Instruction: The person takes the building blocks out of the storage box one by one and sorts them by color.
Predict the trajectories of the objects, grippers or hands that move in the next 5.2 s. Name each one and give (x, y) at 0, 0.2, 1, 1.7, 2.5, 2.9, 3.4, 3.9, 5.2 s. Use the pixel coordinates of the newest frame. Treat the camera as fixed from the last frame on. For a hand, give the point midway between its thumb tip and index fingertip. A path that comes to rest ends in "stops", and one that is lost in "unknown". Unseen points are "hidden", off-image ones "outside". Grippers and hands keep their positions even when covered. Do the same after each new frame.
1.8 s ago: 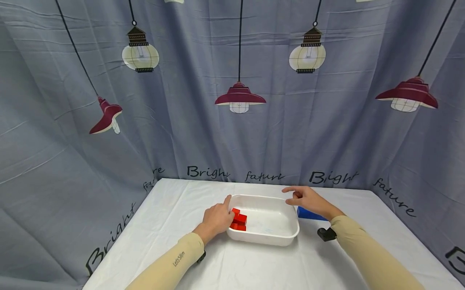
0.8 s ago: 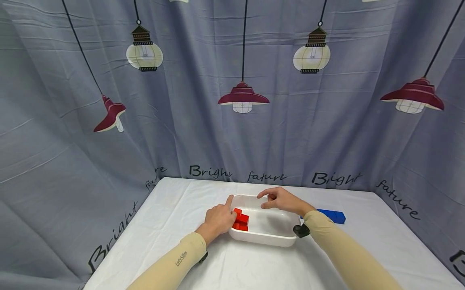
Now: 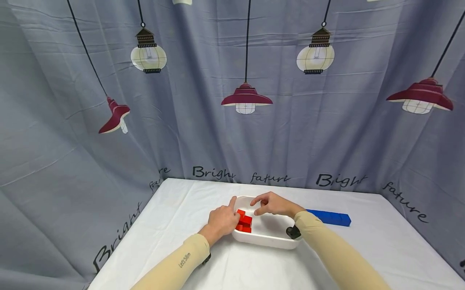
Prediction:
red cube block: (247, 221) (247, 221) (247, 221) (247, 221) (252, 219) (257, 215) (268, 212) (280, 212) (314, 226)
right hand: (258, 210) (257, 213) (254, 221) (254, 222) (259, 219) (265, 215) (275, 212) (287, 211) (322, 226)

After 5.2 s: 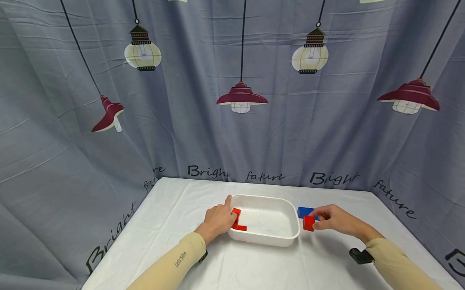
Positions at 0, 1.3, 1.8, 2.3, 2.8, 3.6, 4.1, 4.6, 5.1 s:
red cube block: (309, 223) (310, 239) (310, 239) (310, 240) (310, 240) (310, 240) (310, 240) (310, 240) hidden
right hand: (316, 223) (317, 239) (316, 238) (313, 231) (304, 220) (281, 208) (267, 206) (260, 209) (255, 218)

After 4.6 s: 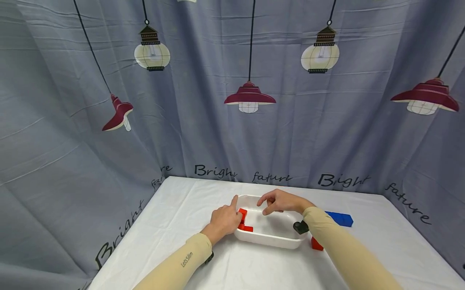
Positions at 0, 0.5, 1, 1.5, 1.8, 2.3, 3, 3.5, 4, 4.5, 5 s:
red cube block: (248, 229) (248, 229) (248, 229) (250, 227) (251, 227) (250, 224) (250, 224) (251, 223) (254, 219) (262, 212) (273, 209)
right hand: (266, 210) (262, 219) (258, 226) (258, 223) (259, 221) (259, 222) (259, 220) (260, 221) (262, 217) (269, 210) (281, 207)

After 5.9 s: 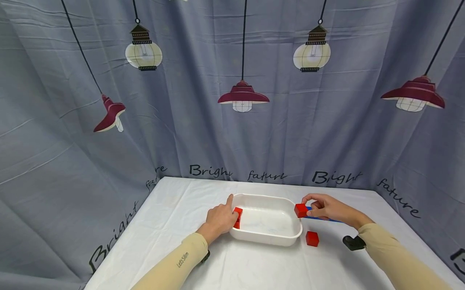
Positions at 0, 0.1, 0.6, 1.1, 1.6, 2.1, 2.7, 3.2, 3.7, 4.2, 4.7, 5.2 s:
red cube block: (301, 210) (305, 213) (322, 223) (326, 233) (325, 240) stops
right hand: (311, 210) (315, 212) (331, 222) (334, 231) (333, 239) (331, 240) (330, 234) (313, 219) (288, 209) (271, 205) (258, 205) (252, 207)

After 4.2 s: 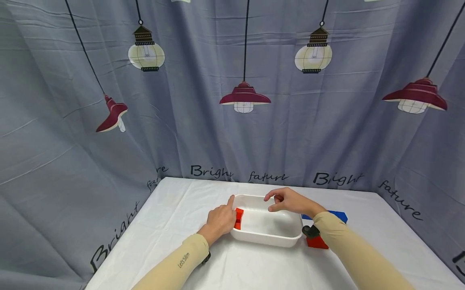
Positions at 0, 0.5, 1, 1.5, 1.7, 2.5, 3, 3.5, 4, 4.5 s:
red cube block: (238, 219) (238, 219) (238, 219) (238, 219) (238, 219) (239, 219) (240, 218) (240, 217) (249, 215) (261, 212)
right hand: (272, 206) (259, 206) (253, 208) (248, 213) (248, 214) (246, 217) (245, 218) (247, 217) (257, 214) (270, 211)

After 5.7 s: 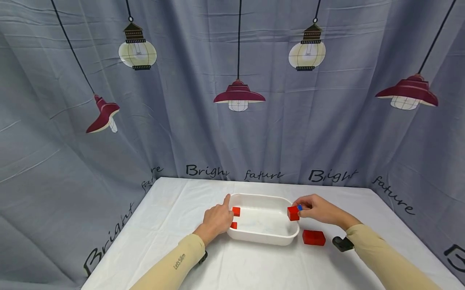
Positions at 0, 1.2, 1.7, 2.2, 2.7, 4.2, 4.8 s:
red cube block: (293, 213) (330, 228) (330, 236) (329, 237) (330, 239) (330, 244) hidden
right hand: (302, 211) (337, 227) (338, 235) (337, 237) (336, 239) (280, 209) (257, 203)

